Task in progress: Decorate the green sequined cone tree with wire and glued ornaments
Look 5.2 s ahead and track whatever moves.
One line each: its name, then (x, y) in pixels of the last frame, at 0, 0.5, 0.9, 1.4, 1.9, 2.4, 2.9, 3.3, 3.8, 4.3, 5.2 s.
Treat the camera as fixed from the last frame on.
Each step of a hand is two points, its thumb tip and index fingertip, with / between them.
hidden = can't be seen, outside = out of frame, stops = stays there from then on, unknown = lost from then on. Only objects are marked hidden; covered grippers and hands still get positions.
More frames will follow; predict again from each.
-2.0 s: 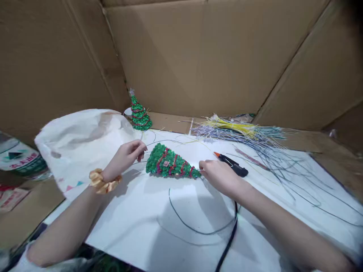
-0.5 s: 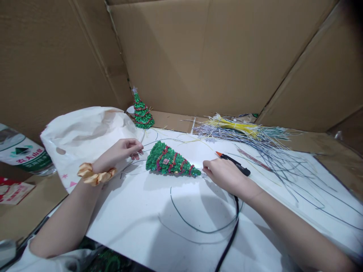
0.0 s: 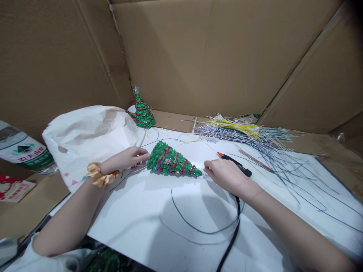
green sequined cone tree: (171, 162) (172, 163) (174, 167) (175, 172) stops
bunch of thin green and silver wires: (142, 161) (147, 162) (151, 166) (156, 173) (150, 170) (151, 174) (153, 174) (151, 168) (143, 165) (141, 168) (142, 175)
left hand: (150, 159)/(146, 164) (158, 167)/(163, 168) (162, 173)/(167, 175) (160, 175)/(163, 177) (156, 171)/(151, 179) (151, 180)/(150, 183) (156, 179)/(156, 182) (154, 171)/(150, 175) (151, 160)/(145, 169) (149, 160)/(150, 161) (150, 170)/(146, 172)
right hand: (208, 168)/(210, 174) (203, 169)/(207, 173) (196, 178)/(203, 174) (199, 177)/(204, 172) stops

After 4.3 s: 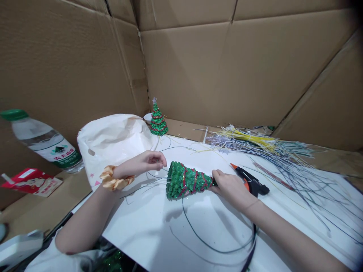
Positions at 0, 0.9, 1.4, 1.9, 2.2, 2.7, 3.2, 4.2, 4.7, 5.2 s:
bunch of thin green and silver wires: (158, 174) (158, 181) (158, 184) (158, 182) (159, 174) (162, 158) (161, 156) (163, 154) (162, 152) (164, 148)
left hand: (166, 166)/(166, 168) (165, 176)/(161, 178) (165, 186)/(162, 183) (164, 181)/(161, 181) (163, 170)/(163, 175) (163, 157)/(159, 159) (162, 153)/(157, 154) (164, 147)/(165, 151) (162, 144)/(162, 149) (165, 136)/(167, 142)
right hand: (210, 185)/(215, 182) (211, 186)/(216, 181) (211, 187)/(216, 181) (222, 186)/(222, 185) (226, 185)/(227, 188) (226, 184)/(226, 188) (224, 185)/(227, 189) (220, 179)/(220, 181) (219, 178)/(220, 182) (217, 181)/(216, 182)

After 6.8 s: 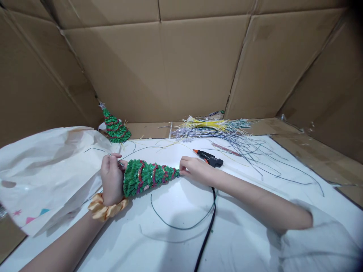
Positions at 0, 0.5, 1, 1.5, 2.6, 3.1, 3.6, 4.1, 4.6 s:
bunch of thin green and silver wires: (111, 154) (113, 156) (114, 157) (118, 156) (119, 154) (119, 154) (119, 154) (119, 152) (118, 151)
right hand: (182, 173)/(183, 174) (184, 171)/(183, 175) (178, 174)/(178, 175) (175, 176)/(176, 178) (172, 177)/(173, 179) (173, 174)/(174, 176) (172, 181)/(176, 182) (182, 175)/(179, 178) (183, 172)/(179, 175)

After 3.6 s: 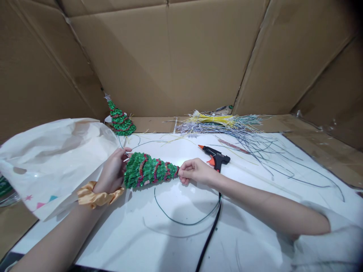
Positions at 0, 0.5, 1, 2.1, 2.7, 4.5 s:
black and orange hot glue gun: (216, 156) (216, 156) (216, 156) (216, 156) (216, 156) (220, 146)
bunch of thin green and silver wires: (123, 147) (123, 144) (122, 143) (121, 142) (106, 143) (121, 141)
left hand: (132, 151)/(132, 150) (127, 149)/(130, 148) (130, 149)/(134, 149) (125, 149)/(132, 150) (120, 147)/(124, 148) (131, 150)/(134, 152)
right hand: (176, 175)/(180, 177) (186, 170)/(183, 173) (188, 167)/(184, 170) (184, 169)/(182, 171) (183, 168)/(182, 170) (209, 160)/(207, 162)

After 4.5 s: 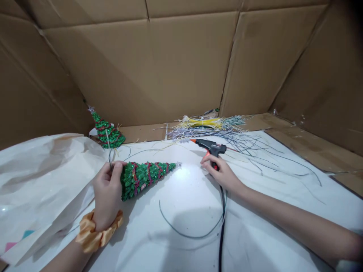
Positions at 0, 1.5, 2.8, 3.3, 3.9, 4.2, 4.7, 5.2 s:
black and orange hot glue gun: (212, 149) (180, 149) (191, 150) (202, 151) (195, 178) (189, 183) (193, 178) (192, 176)
bunch of thin green and silver wires: (110, 155) (108, 159) (102, 167) (101, 167) (100, 171) stops
left hand: (122, 164)/(126, 165) (129, 166)/(125, 160) (129, 166)/(124, 161) (130, 166)/(124, 161) stops
right hand: (203, 164)/(201, 166) (175, 165)/(172, 166) (188, 165)/(192, 158) (202, 165)/(205, 160) (196, 185)/(201, 187) (197, 183)/(197, 186) (197, 184)/(198, 183) (193, 181)/(198, 182)

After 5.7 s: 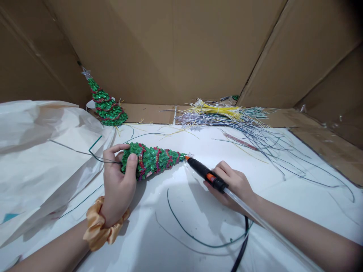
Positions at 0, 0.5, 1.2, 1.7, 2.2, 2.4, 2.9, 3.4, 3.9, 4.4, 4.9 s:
black and orange hot glue gun: (208, 175) (207, 178) (204, 178) stops

